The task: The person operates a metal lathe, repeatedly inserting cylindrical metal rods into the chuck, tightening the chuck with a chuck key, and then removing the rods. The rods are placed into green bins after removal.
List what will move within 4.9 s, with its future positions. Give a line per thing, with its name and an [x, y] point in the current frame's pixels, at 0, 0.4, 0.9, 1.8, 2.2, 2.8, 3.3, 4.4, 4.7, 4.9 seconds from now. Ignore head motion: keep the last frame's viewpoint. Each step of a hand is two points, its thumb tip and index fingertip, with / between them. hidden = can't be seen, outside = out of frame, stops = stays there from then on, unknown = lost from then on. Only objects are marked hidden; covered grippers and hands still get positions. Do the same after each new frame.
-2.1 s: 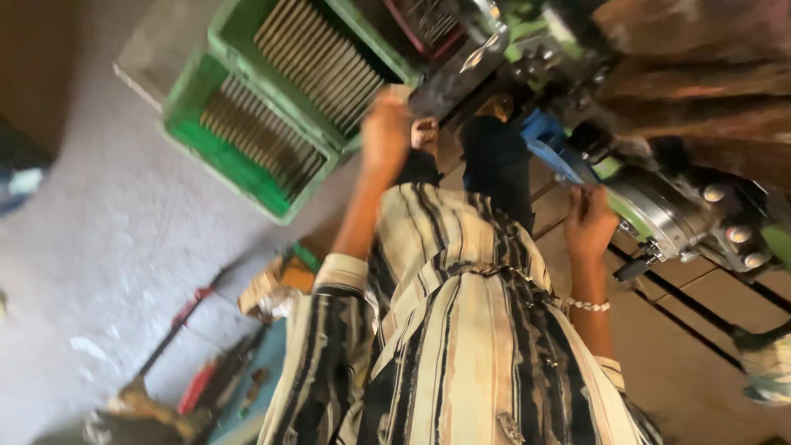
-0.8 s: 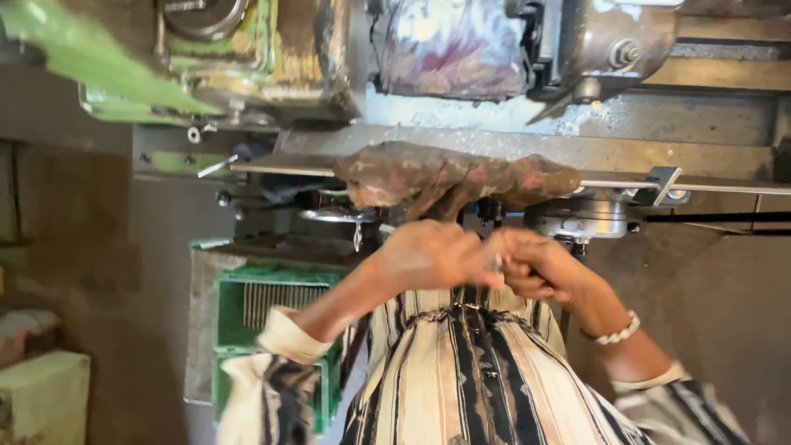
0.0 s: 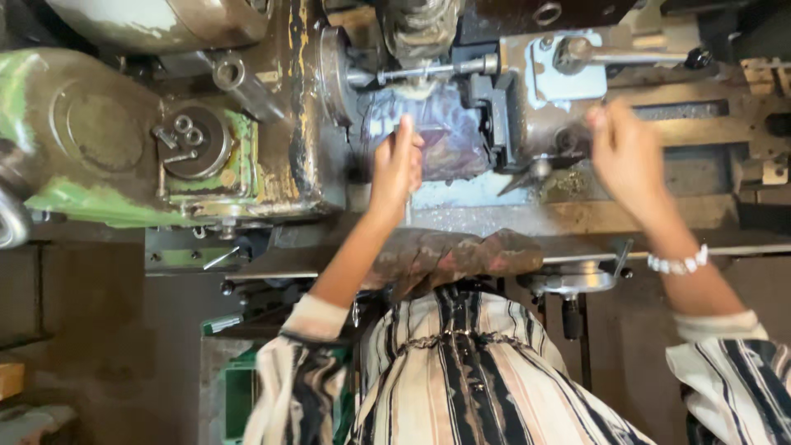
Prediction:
steel tailstock lever with black knob: [637, 58] [635, 48] [631, 51] [636, 61] [631, 68] [621, 62] [631, 34] hidden hidden hidden
steel rod: [407, 173] [423, 84] [415, 92] [417, 77] [416, 72] [410, 65] [408, 61] hidden hidden hidden
steel rod: [418, 73] [418, 73] [425, 106] [412, 88] [412, 86] [401, 81] [397, 77] [363, 312] [361, 350] [348, 369]
metal drive dog clamp with screw: [405, 129] [383, 76] [390, 88] [385, 82] [381, 79] [374, 74] [371, 70] hidden hidden hidden
metal drive dog clamp with screw: [381, 77] [381, 77] [385, 104] [378, 105] [377, 103] [370, 99] [365, 97] [364, 316] [370, 355] [380, 381]
left hand: [411, 132]/[417, 145] [406, 62]/[409, 61] [407, 83]/[405, 79] [393, 78]/[393, 77] [390, 74]/[393, 71] [386, 67]/[380, 62] [377, 69]/[380, 64] [381, 298]/[376, 308] [389, 332]/[373, 350] [392, 369]/[375, 379]
right hand: [597, 110]/[604, 129] [649, 68]/[679, 60] [656, 66]/[678, 63] [663, 74]/[678, 71] [652, 84]/[678, 83] [654, 73]/[670, 68] [656, 53]/[693, 37] [435, 301]/[431, 309] [411, 315]/[406, 331] [413, 333]/[416, 348]

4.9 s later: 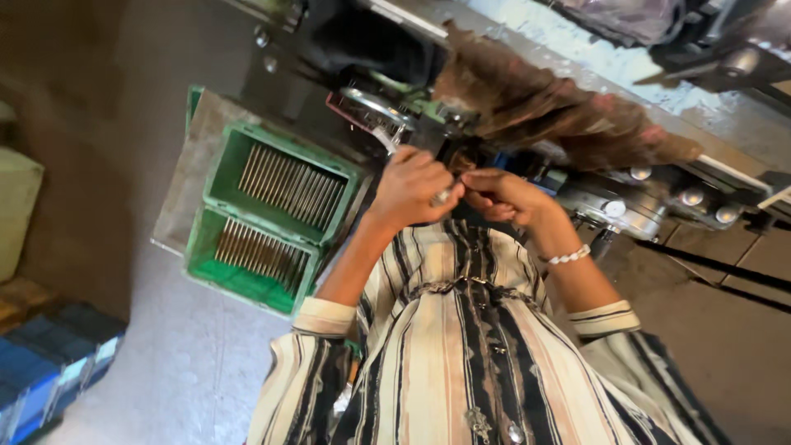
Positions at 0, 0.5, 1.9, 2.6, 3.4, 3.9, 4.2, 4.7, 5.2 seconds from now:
steel rod: [413, 172] [376, 186] [283, 179] hidden hidden hidden hidden hidden hidden
steel rod: hidden hidden hidden [276, 244] [357, 149] [386, 162] [389, 168] [387, 203] [393, 187]
metal drive dog clamp with screw: [445, 194] [432, 209] [480, 207] [471, 186] [411, 124] [405, 144] [409, 152] [448, 217] [453, 223]
left hand: [461, 188]/[440, 191] [433, 190]/[418, 198] [293, 181]/[282, 166] [290, 243]/[288, 235] [360, 143]/[372, 131] [378, 134]/[402, 140] [387, 152]/[406, 141] [436, 231]/[437, 196] [431, 241]/[441, 206]
right hand: [470, 178]/[467, 192] [449, 183]/[464, 202] [486, 207]/[491, 205] [477, 188]/[481, 185] [423, 127]/[426, 129] [422, 151]/[427, 148] [438, 160]/[445, 152] [454, 203]/[458, 216] [442, 201]/[447, 232]

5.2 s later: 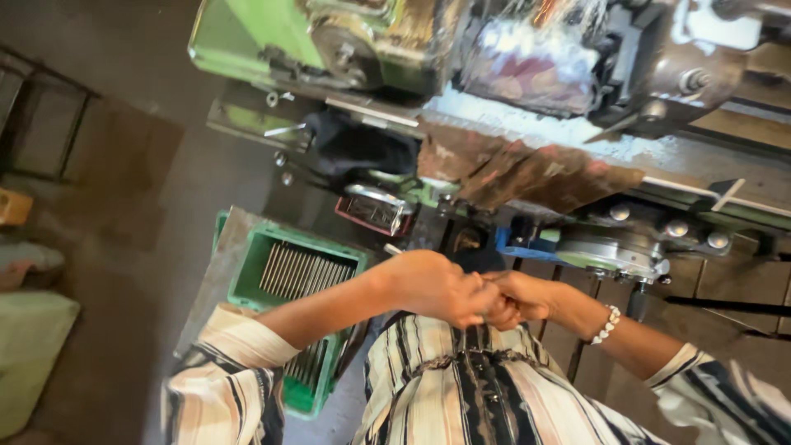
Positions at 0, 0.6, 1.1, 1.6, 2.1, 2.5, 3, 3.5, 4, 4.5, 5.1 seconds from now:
steel tailstock lever with black knob: hidden outside outside outside outside outside [763, 35] [717, 76] [742, 54] stops
steel rod: hidden outside outside outside outside outside outside [535, 2] [551, 23] [538, 31] [535, 38]
steel rod: [433, 272] [437, 275] [474, 235] [527, 195] [558, 150] [604, 125] [543, 37] [537, 21] [559, 8] [549, 13] [545, 18]
metal drive dog clamp with screw: hidden hidden hidden hidden hidden outside outside [479, 15] [486, 47] [475, 58] [472, 58]
metal drive dog clamp with screw: [492, 298] [450, 232] [496, 189] [591, 138] [640, 90] [675, 45] outside [511, 3] outside outside [520, 2]
left hand: [475, 318]/[479, 284] [437, 232]/[431, 241] [475, 199]/[477, 212] [504, 180]/[503, 183] [547, 141]/[520, 159] [557, 106]/[540, 135] [510, 35]/[509, 35] [505, 12]/[507, 15] [507, 23]/[506, 15] [497, 27]/[493, 28] [495, 30]/[492, 29]
right hand: [477, 278]/[487, 307] [452, 241]/[458, 229] [492, 209]/[508, 201] [546, 180]/[570, 181] [572, 152]/[578, 158] [599, 115]/[603, 124] [749, 60]/[784, 55] [739, 98]/[738, 110] [754, 81]/[768, 82] stops

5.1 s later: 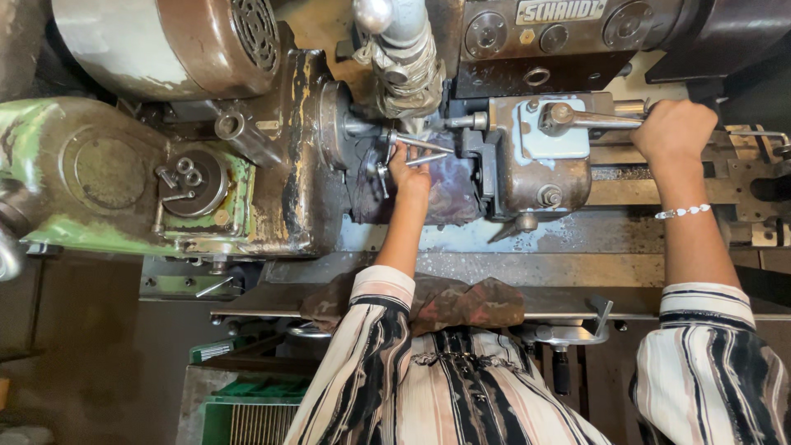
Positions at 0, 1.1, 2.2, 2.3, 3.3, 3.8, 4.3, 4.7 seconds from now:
steel rod: [419, 161] [411, 156] [402, 163] [395, 156] [322, 396] outside outside outside
steel rod: [421, 143] [416, 137] [403, 132] [403, 132] hidden hidden hidden hidden
metal drive dog clamp with screw: [382, 177] [376, 174] [366, 176] [358, 163] [330, 385] [326, 436] outside [351, 440]
metal drive dog clamp with screw: [391, 143] [382, 143] [368, 138] [368, 138] hidden hidden hidden hidden
left hand: [397, 141]/[396, 139] [391, 138]/[388, 134] [375, 141]/[380, 138] [372, 133]/[375, 131] [352, 359]/[353, 369] [349, 397]/[341, 413] [357, 423]/[341, 441] [360, 407]/[355, 417]
right hand: [640, 131]/[658, 129] [649, 136]/[662, 135] [769, 346]/[757, 344] [681, 346]/[681, 330] [414, 355]/[411, 367] [378, 379]/[374, 397] [385, 394]/[383, 409] [381, 387]/[398, 410]

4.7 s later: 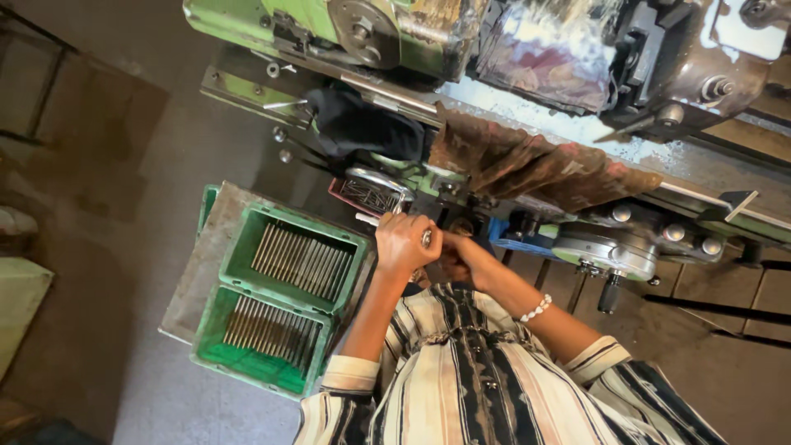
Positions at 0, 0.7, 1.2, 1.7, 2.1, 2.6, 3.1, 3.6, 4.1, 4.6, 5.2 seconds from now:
steel rod: [389, 227] [333, 240] [280, 237] hidden hidden hidden hidden hidden hidden hidden hidden
steel rod: hidden hidden hidden hidden [289, 314] [274, 311] [370, 243] [417, 232] [419, 227] [412, 269] [400, 255]
metal drive dog clamp with screw: [431, 239] [484, 219] [509, 254] [486, 252] [479, 252] [473, 248] [423, 206] [441, 201] [438, 215] [459, 281] [440, 278]
left hand: [434, 222]/[425, 231] [348, 235]/[334, 216] [293, 243]/[280, 224] [271, 293]/[256, 279] [298, 308]/[296, 298] [278, 300]/[274, 300] [368, 222]/[377, 211] [416, 197]/[431, 202] [431, 219]/[425, 201] [455, 305]/[458, 270] [436, 293]/[440, 260]
right hand: [438, 227]/[451, 250] [489, 218]/[494, 219] [512, 256]/[516, 253] [489, 252]/[493, 250] [483, 252]/[488, 249] [478, 247]/[481, 244] [433, 209]/[437, 207] [452, 210]/[458, 204] [471, 214]/[463, 226] [459, 276]/[469, 284] [443, 270]/[449, 281]

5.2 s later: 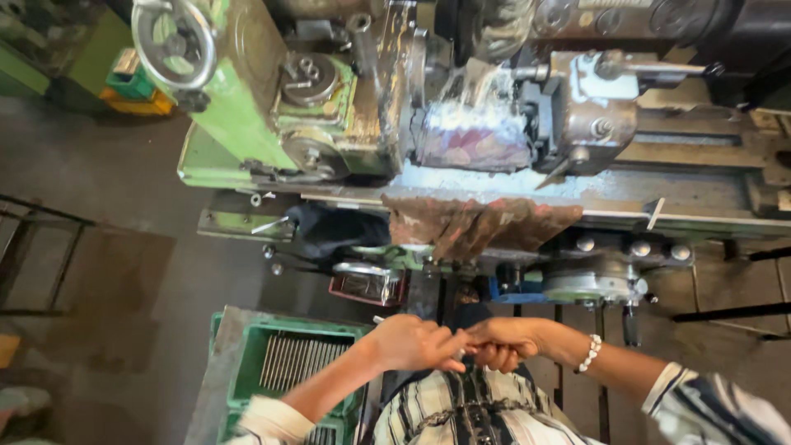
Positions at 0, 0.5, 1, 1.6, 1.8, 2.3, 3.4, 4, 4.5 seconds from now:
steel tailstock lever with black knob: [665, 68] [665, 68] [665, 68] [665, 68] [665, 68] [655, 100] [666, 98] stops
steel rod: [482, 72] [482, 72] [482, 72] [482, 72] [482, 72] [482, 72] [503, 94] [503, 94] [490, 79]
steel rod: [418, 336] [406, 350] [425, 305] [474, 217] [480, 196] [474, 127] [484, 112] [486, 112] [473, 96]
metal drive dog clamp with screw: [465, 350] [406, 304] [423, 267] [485, 183] [493, 154] [436, 119] [457, 108] [457, 108] [445, 94]
metal drive dog clamp with screw: hidden hidden hidden [438, 99] [438, 99] [438, 99] [452, 121] [451, 120] [441, 106]
left hand: [461, 368]/[458, 333] [395, 305]/[404, 323] [441, 266]/[444, 277] [496, 178]/[485, 202] [500, 153]/[492, 168] [464, 107]/[464, 109] [463, 106]/[462, 106] [465, 104]/[463, 106] [452, 90]/[449, 92]
right hand: [468, 339]/[478, 350] [428, 313]/[431, 303] [449, 274]/[460, 265] [516, 182]/[529, 196] [562, 164]/[560, 170] [668, 122]/[686, 113] [686, 121]/[702, 120] stops

